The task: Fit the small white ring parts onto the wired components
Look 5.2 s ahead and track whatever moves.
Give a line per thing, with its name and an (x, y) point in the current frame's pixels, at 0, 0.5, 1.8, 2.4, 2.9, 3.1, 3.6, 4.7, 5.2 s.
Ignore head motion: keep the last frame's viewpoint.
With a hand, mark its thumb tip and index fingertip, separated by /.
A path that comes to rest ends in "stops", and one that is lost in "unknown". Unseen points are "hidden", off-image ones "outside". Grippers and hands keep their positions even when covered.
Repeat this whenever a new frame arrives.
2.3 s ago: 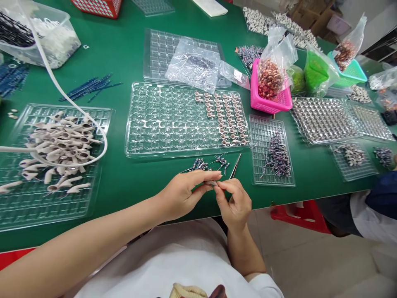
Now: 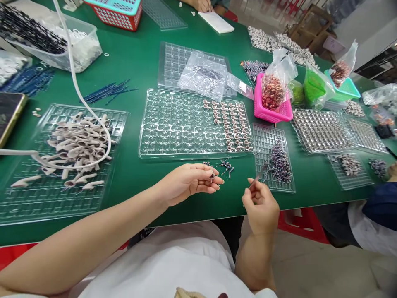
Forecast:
metal tweezers: (253, 183) (249, 203) (249, 202) (259, 197) (242, 179) (237, 181) (238, 178) stops
white earbud shell with wire: (211, 177) (214, 178) (214, 177) (214, 177) (216, 174) (218, 177) (218, 189) (219, 185) (219, 186)
left hand: (215, 173)/(218, 174) (218, 175)/(219, 176) (218, 174)/(218, 175) (219, 175)/(219, 174) (221, 175)/(218, 178) (220, 176)/(218, 181) (222, 183)/(220, 191) (211, 177)/(206, 184) (216, 185)/(215, 189)
right hand: (247, 189)/(248, 180) (230, 196)/(235, 191) (228, 195)/(231, 191) (239, 194)/(241, 185) (240, 185)/(250, 172) (237, 185)/(244, 173) (224, 192)/(221, 188) stops

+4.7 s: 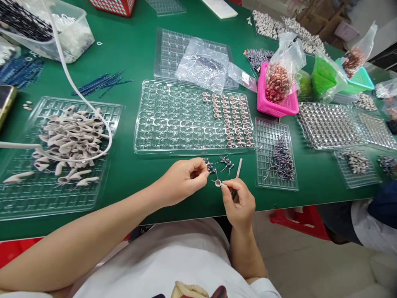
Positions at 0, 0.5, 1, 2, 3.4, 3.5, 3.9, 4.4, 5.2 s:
white earbud shell with wire: (218, 183) (218, 184) (216, 186) (210, 196) (205, 97) hidden hidden hidden hidden
white earbud shell: hidden hidden hidden hidden hidden hidden hidden (211, 163) (198, 168)
left hand: (210, 175)/(204, 181) (215, 183)/(214, 187) (211, 185)/(209, 190) (207, 199)/(207, 196) (206, 102)/(204, 99) (210, 100)/(207, 95) (212, 99)/(208, 99) (215, 168)/(216, 157) (207, 173)/(210, 177)
right hand: (225, 188)/(222, 187) (224, 189)/(222, 187) (222, 191)/(220, 190) (213, 199)/(210, 194) (217, 197)/(213, 190) (217, 197)/(213, 191) (219, 195)/(217, 191) (221, 181)/(222, 182) (219, 187)/(218, 185)

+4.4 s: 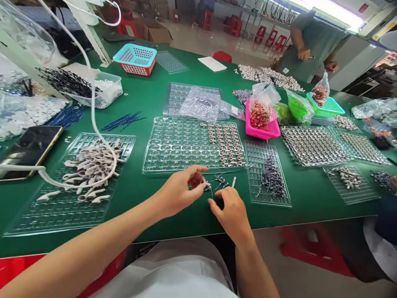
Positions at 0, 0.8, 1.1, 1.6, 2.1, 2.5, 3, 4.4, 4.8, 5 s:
white earbud shell: (204, 180) (194, 185) (194, 194) (193, 192) hidden hidden hidden (204, 191) stops
left hand: (207, 183)/(209, 175) (201, 189)/(204, 192) (206, 198)/(201, 204) (207, 196)/(201, 203) (204, 197)/(204, 202) (203, 197)/(204, 201) (201, 198)/(203, 203) (205, 194)/(210, 191) stops
right hand: (215, 198)/(216, 198) (213, 203)/(210, 199) (212, 205)/(210, 200) (212, 203)/(210, 199) (214, 203)/(213, 205) (218, 202)/(216, 206) (220, 202)/(219, 208) (217, 204)/(217, 201) stops

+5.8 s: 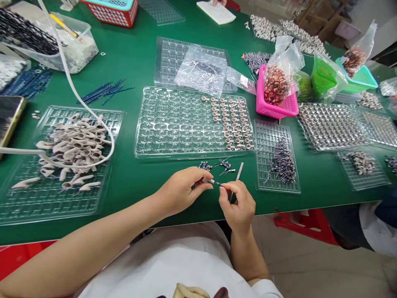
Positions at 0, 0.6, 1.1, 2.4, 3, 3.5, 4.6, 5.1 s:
white earbud shell: (210, 181) (212, 185) (214, 187) (213, 191) (218, 186) (163, 166) hidden hidden
left hand: (209, 184)/(211, 180) (209, 186)/(213, 183) (215, 190)/(216, 187) (214, 193)/(218, 189) (208, 184)/(212, 186) (151, 169)/(157, 170) (208, 98)/(205, 92) (210, 97)/(206, 92)
right hand: (223, 189)/(222, 190) (219, 189)/(218, 191) (219, 192)/(217, 187) (219, 194)/(219, 192) (223, 189)/(223, 194) (220, 196)/(219, 190) (220, 195)/(216, 195) (220, 194)/(216, 196)

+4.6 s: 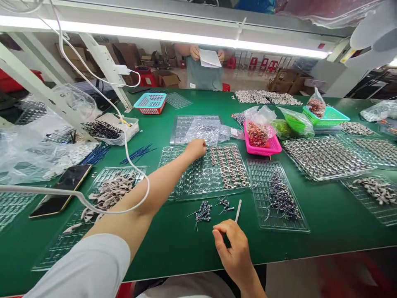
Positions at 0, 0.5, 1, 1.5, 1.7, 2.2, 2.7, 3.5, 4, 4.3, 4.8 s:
white earbud shell: hidden hidden (207, 191) (207, 210) (202, 212) (195, 218) (195, 221) (194, 223) (195, 222) (196, 221) (195, 216)
small blue wired component: hidden hidden hidden hidden (229, 211) (212, 223) (213, 224) stops
left hand: (206, 148)/(205, 144) (208, 146)/(205, 144) (208, 192)/(209, 186) (209, 209)/(211, 210) (203, 212)/(205, 211) (211, 222)/(207, 228) (210, 224)/(206, 232) (205, 222)/(202, 231) (211, 223)/(209, 233) (210, 225)/(206, 232) (205, 225)/(204, 232)
right hand: (218, 233)/(214, 234) (217, 233)/(214, 234) (228, 232)/(225, 227) (235, 210)/(231, 209) (235, 212)/(232, 215) (217, 231)/(210, 226) (217, 230)/(215, 225) (221, 229)/(219, 227) (221, 230)/(217, 226) (219, 230)/(217, 226) (222, 230)/(220, 231)

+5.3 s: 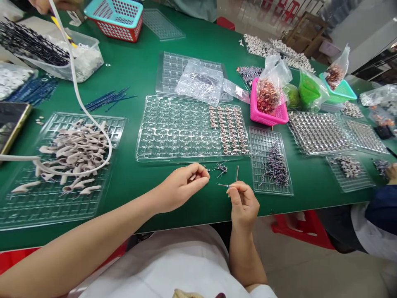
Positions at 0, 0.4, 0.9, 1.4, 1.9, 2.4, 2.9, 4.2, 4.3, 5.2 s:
white earbud shell: (195, 176) (201, 178) (208, 180) (208, 182) (208, 181) (208, 181) (212, 183) (213, 184) (213, 184) (216, 186)
left hand: (205, 180)/(207, 183) (211, 178)/(214, 186) (210, 181)/(219, 178) (210, 182)/(219, 180) (210, 182)/(219, 179) (212, 181)/(215, 177) (214, 184)/(216, 182) (211, 185)/(214, 181) (211, 185)/(214, 181) (211, 190)/(216, 186)
right hand: (232, 189)/(230, 190) (233, 189)/(230, 190) (229, 191)/(227, 189) (227, 191)/(227, 189) (225, 191)/(225, 188) (223, 192)/(224, 190) (226, 191)/(226, 189) (223, 190)/(221, 189) (223, 190)/(221, 189) (219, 191)/(218, 186)

